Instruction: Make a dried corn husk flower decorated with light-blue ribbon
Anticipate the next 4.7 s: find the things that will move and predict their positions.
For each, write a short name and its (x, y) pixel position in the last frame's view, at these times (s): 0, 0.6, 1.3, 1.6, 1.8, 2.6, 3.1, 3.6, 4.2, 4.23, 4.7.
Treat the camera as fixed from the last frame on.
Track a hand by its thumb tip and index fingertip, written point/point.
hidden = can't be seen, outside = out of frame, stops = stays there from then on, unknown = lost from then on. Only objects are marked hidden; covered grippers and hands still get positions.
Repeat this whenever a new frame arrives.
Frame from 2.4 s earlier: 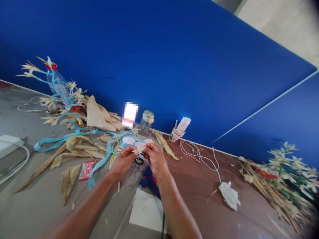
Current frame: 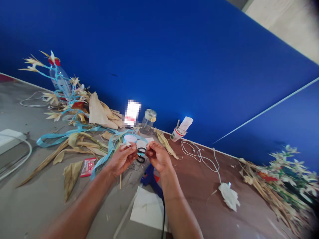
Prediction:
small pale corn husk flower: (139, 145) (140, 145) (142, 149) (141, 149) (141, 148) (141, 150) (144, 152) (143, 151) (135, 148) stops
left hand: (138, 148)/(136, 150) (138, 146)/(138, 146) (142, 150)/(143, 148) (142, 150)/(141, 149) (142, 149)/(141, 148) (141, 150)/(139, 150) (144, 153)/(142, 156) (143, 151)/(142, 151) (137, 148)/(132, 149) (136, 148)/(132, 149) (136, 149)/(134, 147)
right hand: (148, 143)/(150, 147) (146, 143)/(148, 148) (146, 144)/(147, 148) (146, 144)/(147, 148) (145, 144)/(147, 149) (153, 143)/(153, 138) (151, 147)/(145, 146) (153, 143)/(150, 142) (148, 145)/(147, 146) (149, 145)/(147, 146) (150, 151)/(148, 152)

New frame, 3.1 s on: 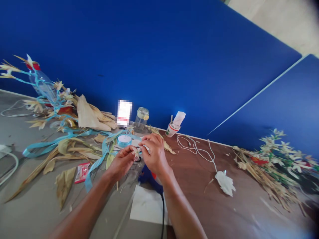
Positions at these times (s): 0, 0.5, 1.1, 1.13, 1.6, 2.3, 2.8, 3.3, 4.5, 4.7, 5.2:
small pale corn husk flower: (137, 151) (136, 151) (128, 148) (127, 148) (129, 148) (131, 148) (133, 146) (132, 149) (121, 148) stops
left hand: (137, 152)/(135, 155) (135, 150)/(135, 151) (129, 148)/(125, 150) (129, 148)/(125, 149) (130, 149)/(127, 147) (132, 150)/(131, 146) (131, 150)/(129, 147) (131, 151)/(128, 149) (131, 147)/(129, 147) stops
right hand: (143, 146)/(137, 145) (145, 141)/(143, 140) (141, 144)/(140, 144) (142, 143)/(141, 145) (143, 149)/(141, 150) (136, 143)/(135, 146) (137, 143)/(137, 146) (139, 143)/(140, 148) (134, 149)/(132, 150) (133, 149)/(132, 152) (133, 150)/(132, 153)

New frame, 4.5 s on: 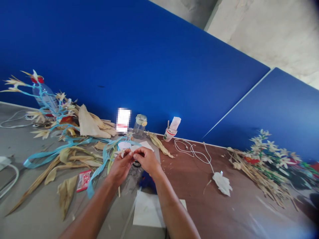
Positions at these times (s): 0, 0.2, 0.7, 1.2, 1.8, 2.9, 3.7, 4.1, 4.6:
small pale corn husk flower: (124, 153) (123, 153) (123, 154) (123, 154) (123, 154) (124, 154) (137, 160) stops
blue hot glue gun: (147, 181) (147, 181) (147, 181) (147, 181) (148, 178) (154, 169) (158, 165) stops
left hand: (133, 152)/(130, 152) (133, 152)/(130, 152) (133, 151)/(130, 153) (133, 150)/(131, 154) (134, 152)/(132, 155) (135, 153)/(134, 155) (147, 163)/(144, 166) stops
right hand: (135, 154)/(134, 155) (134, 154)/(133, 156) (135, 155)/(134, 158) (143, 157)/(142, 158) (151, 190)/(151, 181) (151, 176)/(146, 173) (148, 169)/(151, 166) (148, 168)/(150, 168) (147, 170)/(149, 169)

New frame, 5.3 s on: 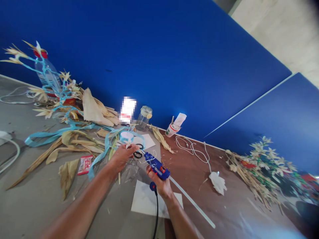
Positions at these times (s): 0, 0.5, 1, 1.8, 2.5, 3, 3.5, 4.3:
right hand: (149, 172)/(148, 171) (146, 172)/(150, 174) (146, 172)/(150, 174) (146, 173)/(151, 176) (145, 173)/(151, 176) (147, 173)/(153, 176) (146, 173)/(152, 176) (145, 173)/(151, 175)

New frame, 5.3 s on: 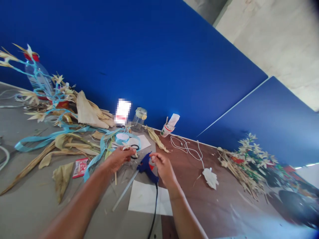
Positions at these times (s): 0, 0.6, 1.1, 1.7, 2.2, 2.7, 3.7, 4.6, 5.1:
small pale corn husk flower: (127, 148) (130, 150) (130, 152) (134, 143) (137, 147) (139, 152) (137, 151) (139, 147) (139, 147)
left hand: (138, 150)/(133, 153) (138, 155)/(134, 158) (138, 156)/(135, 159) (136, 147)/(136, 147) (138, 149)/(137, 151) (141, 153)/(139, 155) (139, 151)/(138, 153) (139, 149)/(138, 146) (139, 149)/(139, 147)
right hand: (153, 155)/(149, 156) (136, 153)/(138, 155) (136, 155)/(137, 156) (143, 146)/(143, 148) (151, 142)/(151, 145) (149, 142)/(149, 145) (150, 143)/(148, 145) (147, 143)/(147, 145) (145, 143)/(146, 145)

